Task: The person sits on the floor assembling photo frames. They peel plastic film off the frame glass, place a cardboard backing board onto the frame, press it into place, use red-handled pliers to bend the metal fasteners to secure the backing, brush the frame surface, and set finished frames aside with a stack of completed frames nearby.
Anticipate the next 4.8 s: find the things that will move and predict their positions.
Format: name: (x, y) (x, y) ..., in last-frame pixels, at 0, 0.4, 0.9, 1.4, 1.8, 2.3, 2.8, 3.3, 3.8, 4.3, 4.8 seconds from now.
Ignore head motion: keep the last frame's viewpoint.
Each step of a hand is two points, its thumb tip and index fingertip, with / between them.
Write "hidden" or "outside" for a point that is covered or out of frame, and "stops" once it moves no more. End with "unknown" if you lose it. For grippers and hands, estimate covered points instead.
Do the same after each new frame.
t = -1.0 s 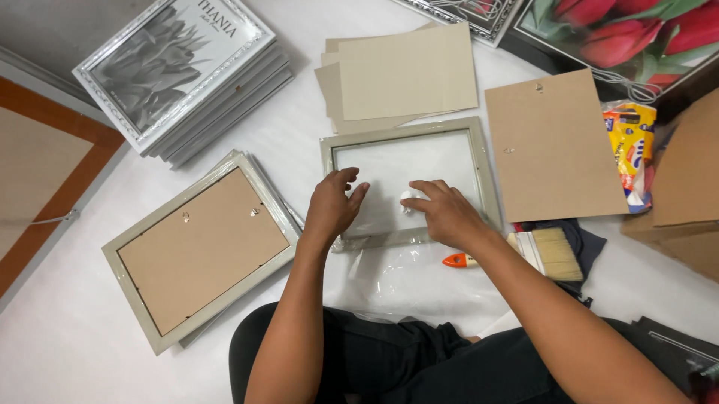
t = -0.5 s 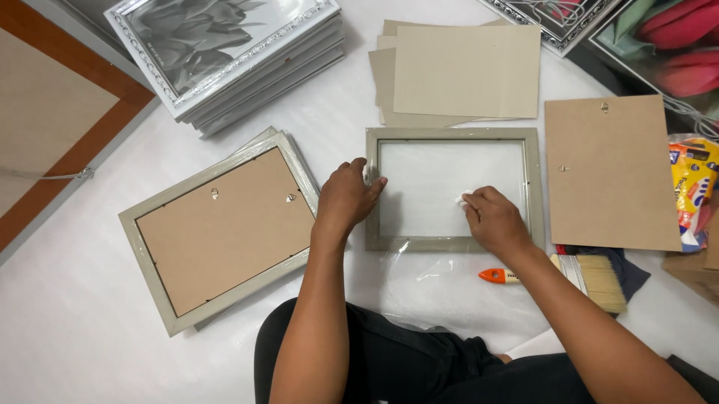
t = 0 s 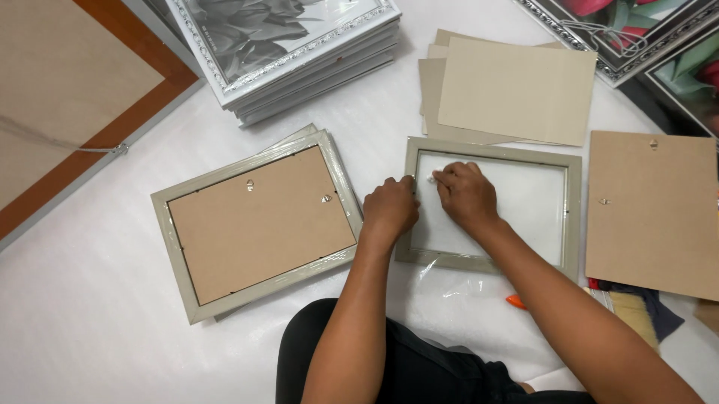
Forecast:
small white tissue wad: (434, 177) (428, 186) (428, 227) (429, 156) (432, 226) (434, 186) (442, 169) (447, 237) (461, 158) (464, 223) (477, 199)
left hand: (415, 207)/(407, 186) (410, 205)/(412, 181) (414, 200)/(419, 180) (417, 197)/(422, 177) (423, 195)/(422, 176) (421, 195)/(423, 177) (421, 197)/(425, 177) (436, 203)/(446, 183) (438, 205)/(440, 192) (448, 211)/(456, 184) (450, 215)/(461, 194)
right hand: (443, 181)/(435, 178) (437, 191)/(429, 188) (435, 230)/(430, 230) (437, 154)/(435, 156) (438, 231)/(435, 231) (441, 189)/(437, 188) (451, 172)/(445, 173) (457, 238)/(449, 237) (473, 157)/(464, 158) (472, 226)/(464, 226) (486, 200)/(480, 202)

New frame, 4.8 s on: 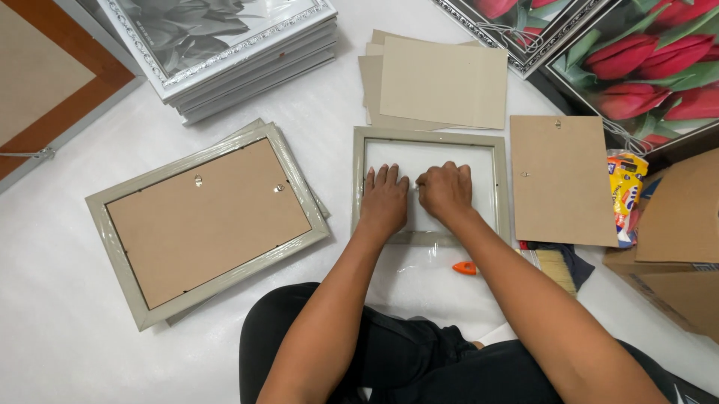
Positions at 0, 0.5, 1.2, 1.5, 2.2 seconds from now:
small white tissue wad: (418, 184) (421, 160) (433, 200) (434, 154) (445, 226)
left hand: (397, 200)/(404, 180) (395, 201)/(402, 182) (418, 215)/(416, 199) stops
right hand: (426, 184)/(420, 186) (431, 158)/(426, 162) (441, 201)/(435, 202) (444, 153)/(439, 154) (454, 228)/(447, 229)

